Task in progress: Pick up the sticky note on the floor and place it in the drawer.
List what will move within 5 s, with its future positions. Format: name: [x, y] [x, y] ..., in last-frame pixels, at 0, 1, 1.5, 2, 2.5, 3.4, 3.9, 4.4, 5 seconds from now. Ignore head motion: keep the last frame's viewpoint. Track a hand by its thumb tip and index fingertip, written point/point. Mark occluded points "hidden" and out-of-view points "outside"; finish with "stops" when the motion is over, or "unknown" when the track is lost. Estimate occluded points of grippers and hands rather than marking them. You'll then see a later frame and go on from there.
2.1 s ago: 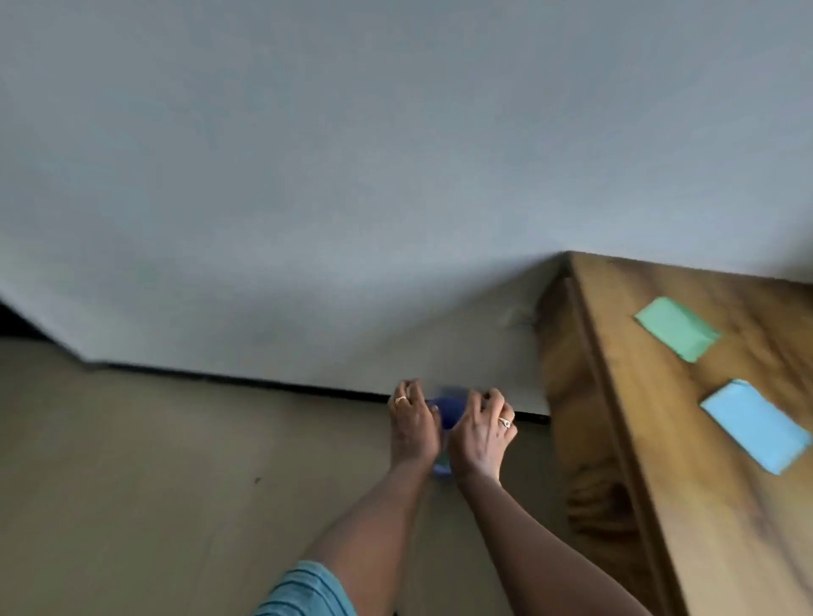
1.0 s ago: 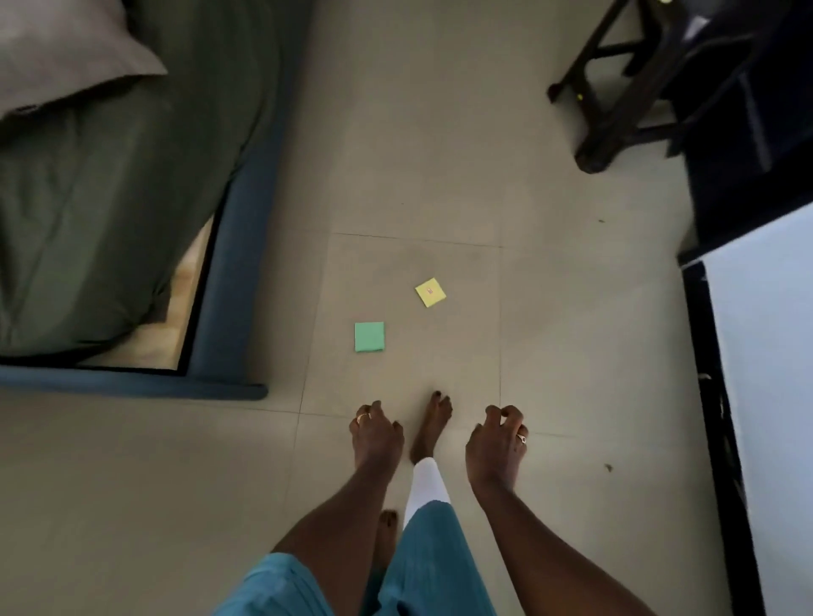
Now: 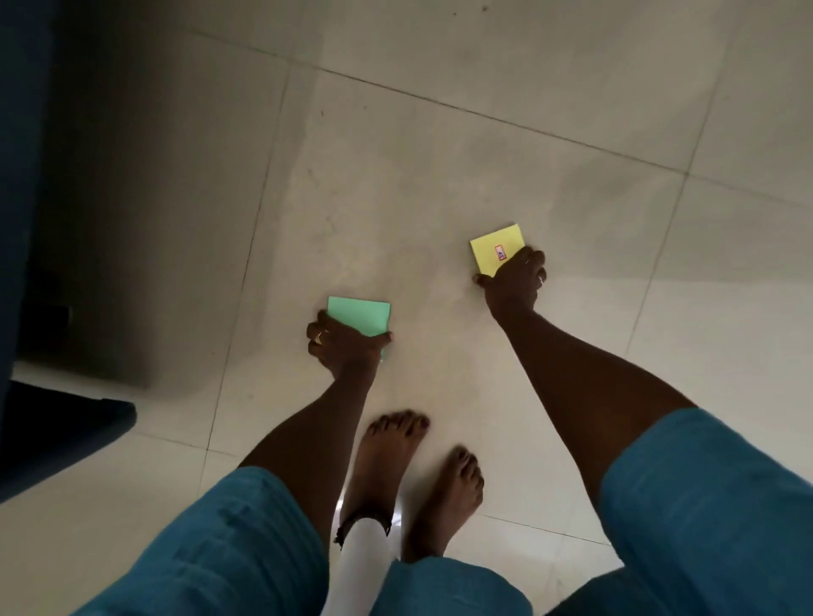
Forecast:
thick green sticky note pad: [360, 324] [564, 457] outside hidden hidden hidden hidden hidden hidden
yellow sticky note pad: [499, 253] [643, 513] outside hidden hidden hidden hidden hidden hidden
left hand: [395, 337]/[322, 318] [561, 459]/[534, 428] outside unknown
right hand: [475, 278]/[527, 255] [675, 557]/[678, 531] outside unknown

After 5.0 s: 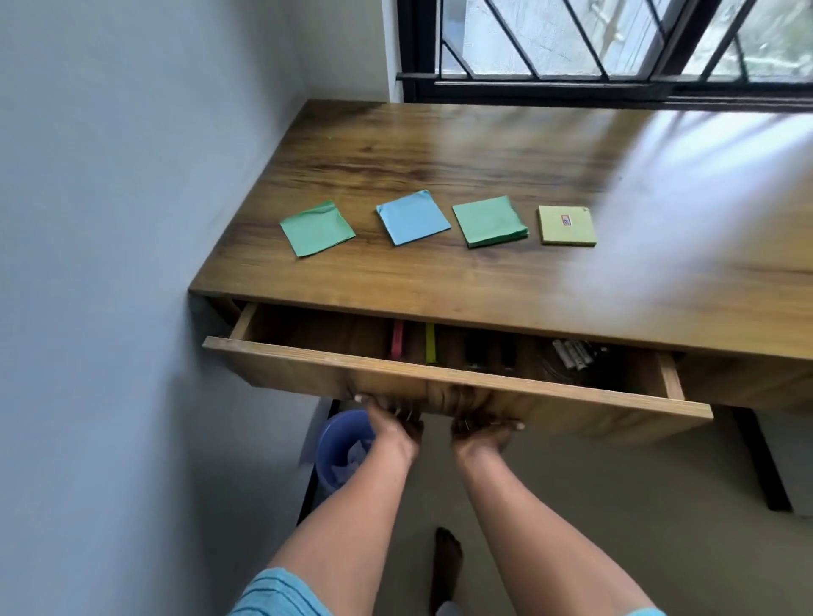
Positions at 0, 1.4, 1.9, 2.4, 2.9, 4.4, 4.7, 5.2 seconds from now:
thin curled green sticky note: [318, 229] [318, 229] [318, 229] [318, 229] [318, 229] [292, 341] [265, 510] [246, 587]
blue sticky note pad: [413, 217] [413, 217] [413, 217] [413, 217] [413, 217] [390, 339] [363, 470] [340, 505]
wooden desk drawer: [445, 395] outside outside outside [407, 555] stops
left hand: [367, 389]/[398, 387] [375, 615]/outside outside outside [275, 461]/[279, 464] [260, 339]/[260, 306] [234, 486]/[254, 444] [203, 571]/[239, 498]
right hand: [523, 415]/[490, 388] outside outside outside [406, 480]/[432, 474] [409, 352]/[421, 340] [382, 487]/[391, 477] [359, 529]/[372, 521]

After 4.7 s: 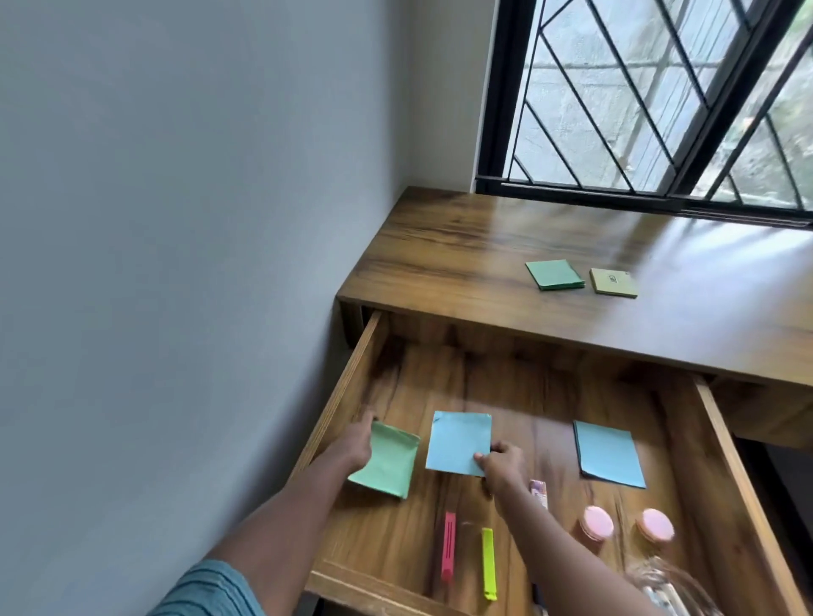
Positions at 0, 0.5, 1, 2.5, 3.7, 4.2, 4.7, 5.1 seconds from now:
thick green sticky note pad: [555, 274] [555, 274] [555, 274] [555, 274] [507, 365] [468, 414] stops
yellow sticky note pad: [614, 282] [614, 282] [614, 282] [614, 278] [570, 372] [538, 432] stops
thin curled green sticky note: [385, 460] [369, 516] [371, 526] hidden [376, 513] stops
blue sticky note pad: [459, 443] [440, 469] [420, 462] hidden [393, 436] stops
left hand: [363, 437]/[375, 412] [336, 499]/[362, 451] [374, 522]/[369, 473] [537, 277]/[516, 260] [484, 359]/[494, 326] [452, 395]/[459, 379] [462, 390]/[458, 378] [463, 437]/[472, 411]
right hand: [477, 454]/[481, 451] [458, 485]/[465, 485] [448, 475]/[450, 473] [606, 283]/[629, 286] [583, 383]/[599, 372] [556, 445]/[570, 428] [551, 442]/[563, 428] [574, 467]/[570, 466]

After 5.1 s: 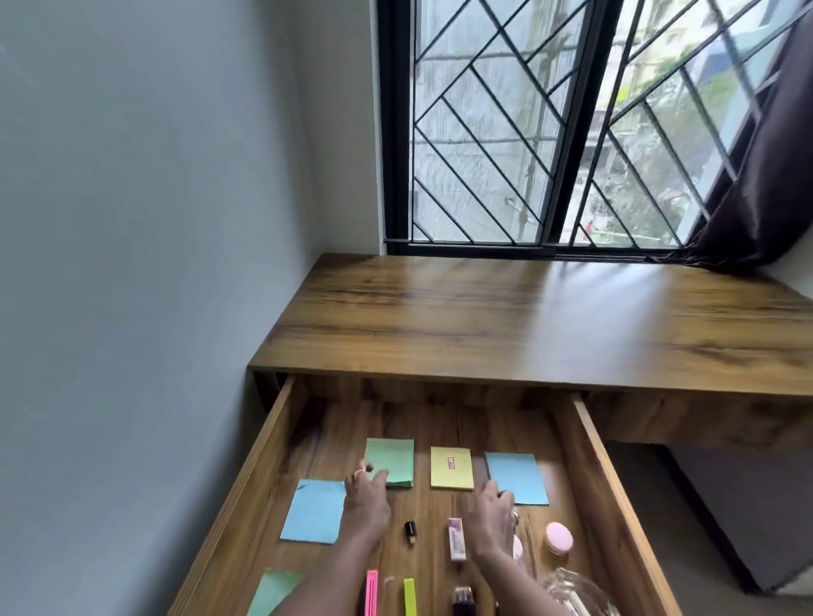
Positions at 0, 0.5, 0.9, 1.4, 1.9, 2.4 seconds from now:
wooden desk drawer: [429, 559] [429, 559] [432, 559] [439, 559] [434, 458] [436, 417]
left hand: [378, 489]/[386, 461] outside unknown
right hand: [479, 497]/[478, 497] outside unknown

